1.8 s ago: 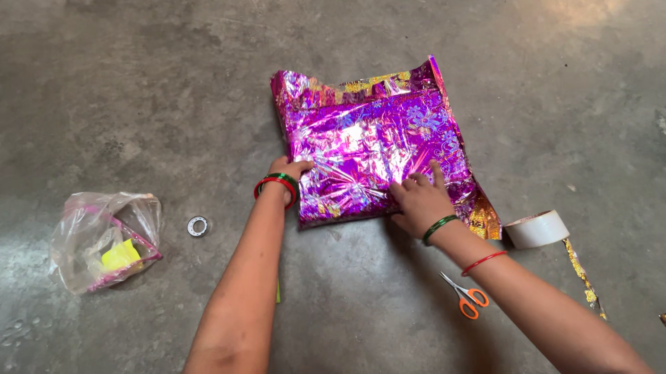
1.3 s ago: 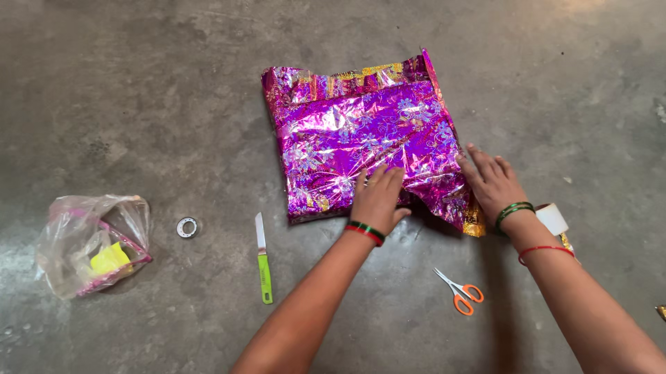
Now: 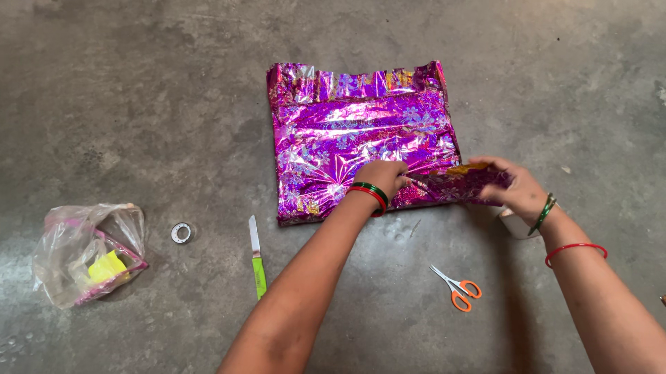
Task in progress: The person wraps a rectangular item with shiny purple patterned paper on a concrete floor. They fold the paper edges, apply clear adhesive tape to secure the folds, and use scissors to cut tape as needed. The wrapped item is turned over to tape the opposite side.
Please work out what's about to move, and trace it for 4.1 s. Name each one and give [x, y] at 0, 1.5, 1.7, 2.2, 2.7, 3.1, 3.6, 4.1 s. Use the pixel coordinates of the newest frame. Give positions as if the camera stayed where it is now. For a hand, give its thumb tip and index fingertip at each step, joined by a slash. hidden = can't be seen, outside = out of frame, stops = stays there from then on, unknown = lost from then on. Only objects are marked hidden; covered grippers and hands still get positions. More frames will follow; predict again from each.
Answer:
left hand: [410, 181]/[400, 179] [442, 163]/[435, 149] [443, 163]/[438, 160] [457, 175]/[439, 161] [453, 162]/[441, 163] [455, 171]/[450, 169] [455, 170]/[448, 164] [458, 165]/[448, 160]
right hand: [481, 187]/[470, 167] [504, 159]/[528, 151] [465, 194]/[495, 184] [474, 179]/[466, 176] [480, 187]/[489, 190] [460, 184]/[473, 169] [464, 179]/[465, 170] [460, 179]/[454, 174]

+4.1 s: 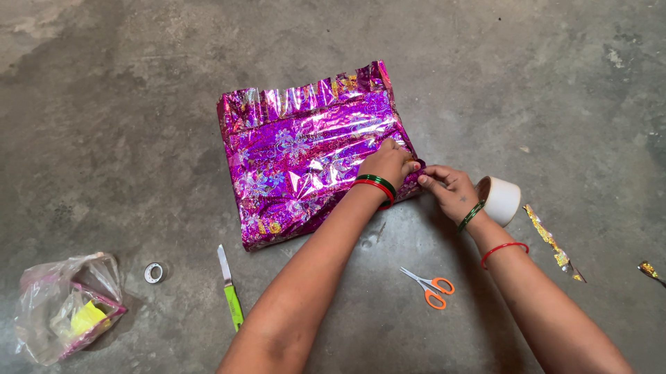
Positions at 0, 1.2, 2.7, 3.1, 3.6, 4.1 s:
left hand: [417, 166]/[409, 162] [361, 227]/[351, 211] [342, 211]/[339, 210] [357, 215]/[346, 208] [370, 192]/[369, 194] [371, 197]/[366, 199]
right hand: [421, 179]/[417, 175] [426, 187]/[413, 175] [422, 182]/[421, 179] [417, 173]/[418, 166] [424, 176]/[421, 162] [425, 191]/[414, 178]

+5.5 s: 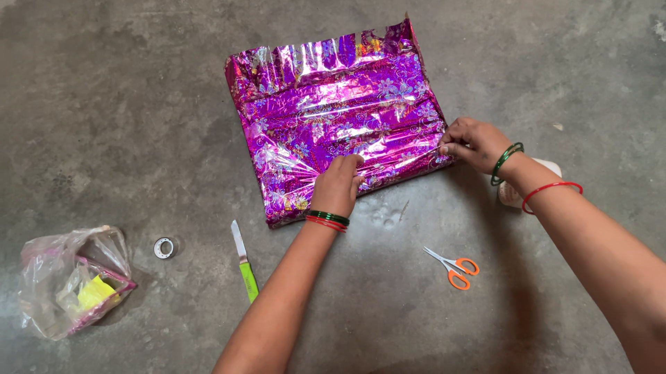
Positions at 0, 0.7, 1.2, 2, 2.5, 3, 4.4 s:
left hand: [362, 177]/[361, 161] [430, 205]/[430, 155] [424, 214]/[432, 156] [394, 200]/[367, 153] [365, 175]/[348, 164] [360, 158]/[348, 142] [428, 178]/[425, 126]
right hand: [443, 150]/[443, 147] [444, 142]/[442, 136] [437, 178]/[437, 141] [465, 175]/[461, 147] [449, 137]/[450, 127] [437, 119]/[439, 107] [454, 142]/[474, 130]

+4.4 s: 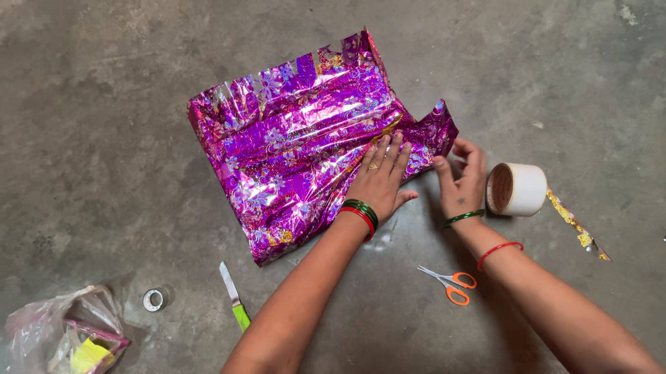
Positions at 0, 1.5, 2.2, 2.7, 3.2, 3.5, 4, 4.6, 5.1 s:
package wrapped in shiny purple paper: [309, 148] [317, 143] [322, 148] [321, 148] [320, 146] [317, 148] [318, 145] [324, 144] [326, 143]
left hand: [417, 194]/[406, 142] [414, 198]/[431, 165] [422, 184]/[418, 137] [428, 159]/[414, 113] [425, 146]/[416, 91] [412, 136]/[416, 99] [418, 128]/[418, 99] [401, 237]/[387, 192] [352, 236]/[351, 189]
right hand: [436, 156]/[456, 141] [453, 189]/[440, 178] [445, 177]/[439, 167] [435, 167]/[435, 160] [432, 149]/[429, 144] [427, 150]/[431, 145] [426, 139]/[430, 137] [425, 139]/[432, 139] [427, 140]/[435, 141]

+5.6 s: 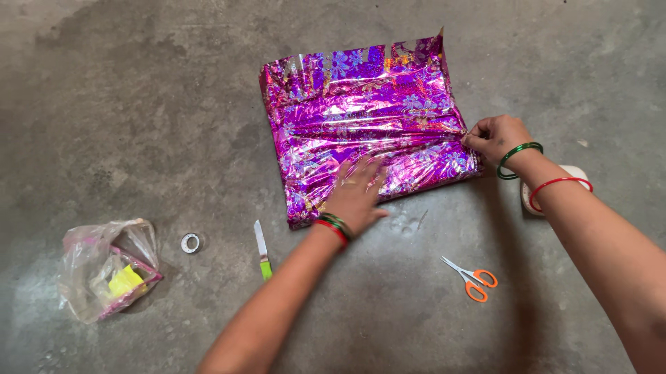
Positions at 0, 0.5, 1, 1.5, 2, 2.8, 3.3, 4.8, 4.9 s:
package wrapped in shiny purple paper: [367, 128] [364, 129] [356, 130] [350, 138] [351, 135] stops
large roll of clear tape: [556, 190] [556, 190] [556, 190] [535, 193] [513, 165] [510, 171] [501, 165] [485, 188] [485, 188]
left hand: [387, 216]/[385, 171] [435, 210]/[451, 162] [466, 202]/[460, 139] [468, 198]/[450, 138] [476, 191]/[449, 135] [489, 190]/[448, 134] [490, 181]/[450, 134] [484, 198]/[448, 134] [483, 199]/[447, 136]
right hand: [464, 142]/[473, 146] [466, 140]/[474, 147] [481, 128]/[477, 135] [550, 203]/[573, 172] [506, 195]/[515, 173] [527, 176]/[532, 168] [511, 165]/[516, 170] [512, 155]/[507, 163] [513, 156]/[509, 163]

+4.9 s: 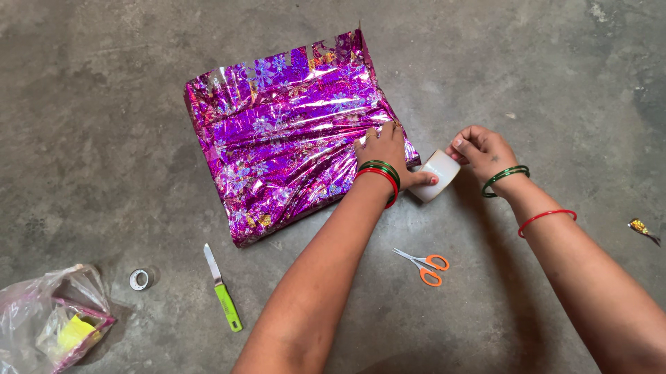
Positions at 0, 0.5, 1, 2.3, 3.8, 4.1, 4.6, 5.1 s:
left hand: [434, 186]/[392, 128] [432, 188]/[393, 129] [429, 193]/[392, 129] [435, 175]/[400, 136] [449, 184]/[403, 123] [448, 174]/[419, 144] [448, 181]/[420, 152] [448, 187]/[411, 137]
right hand: [457, 139]/[455, 147] [448, 148]/[441, 148] [460, 145]/[457, 151] [442, 118]/[442, 127] [473, 123]/[462, 140] [467, 128]/[455, 142] [464, 92]/[466, 92] [448, 102]/[438, 120]

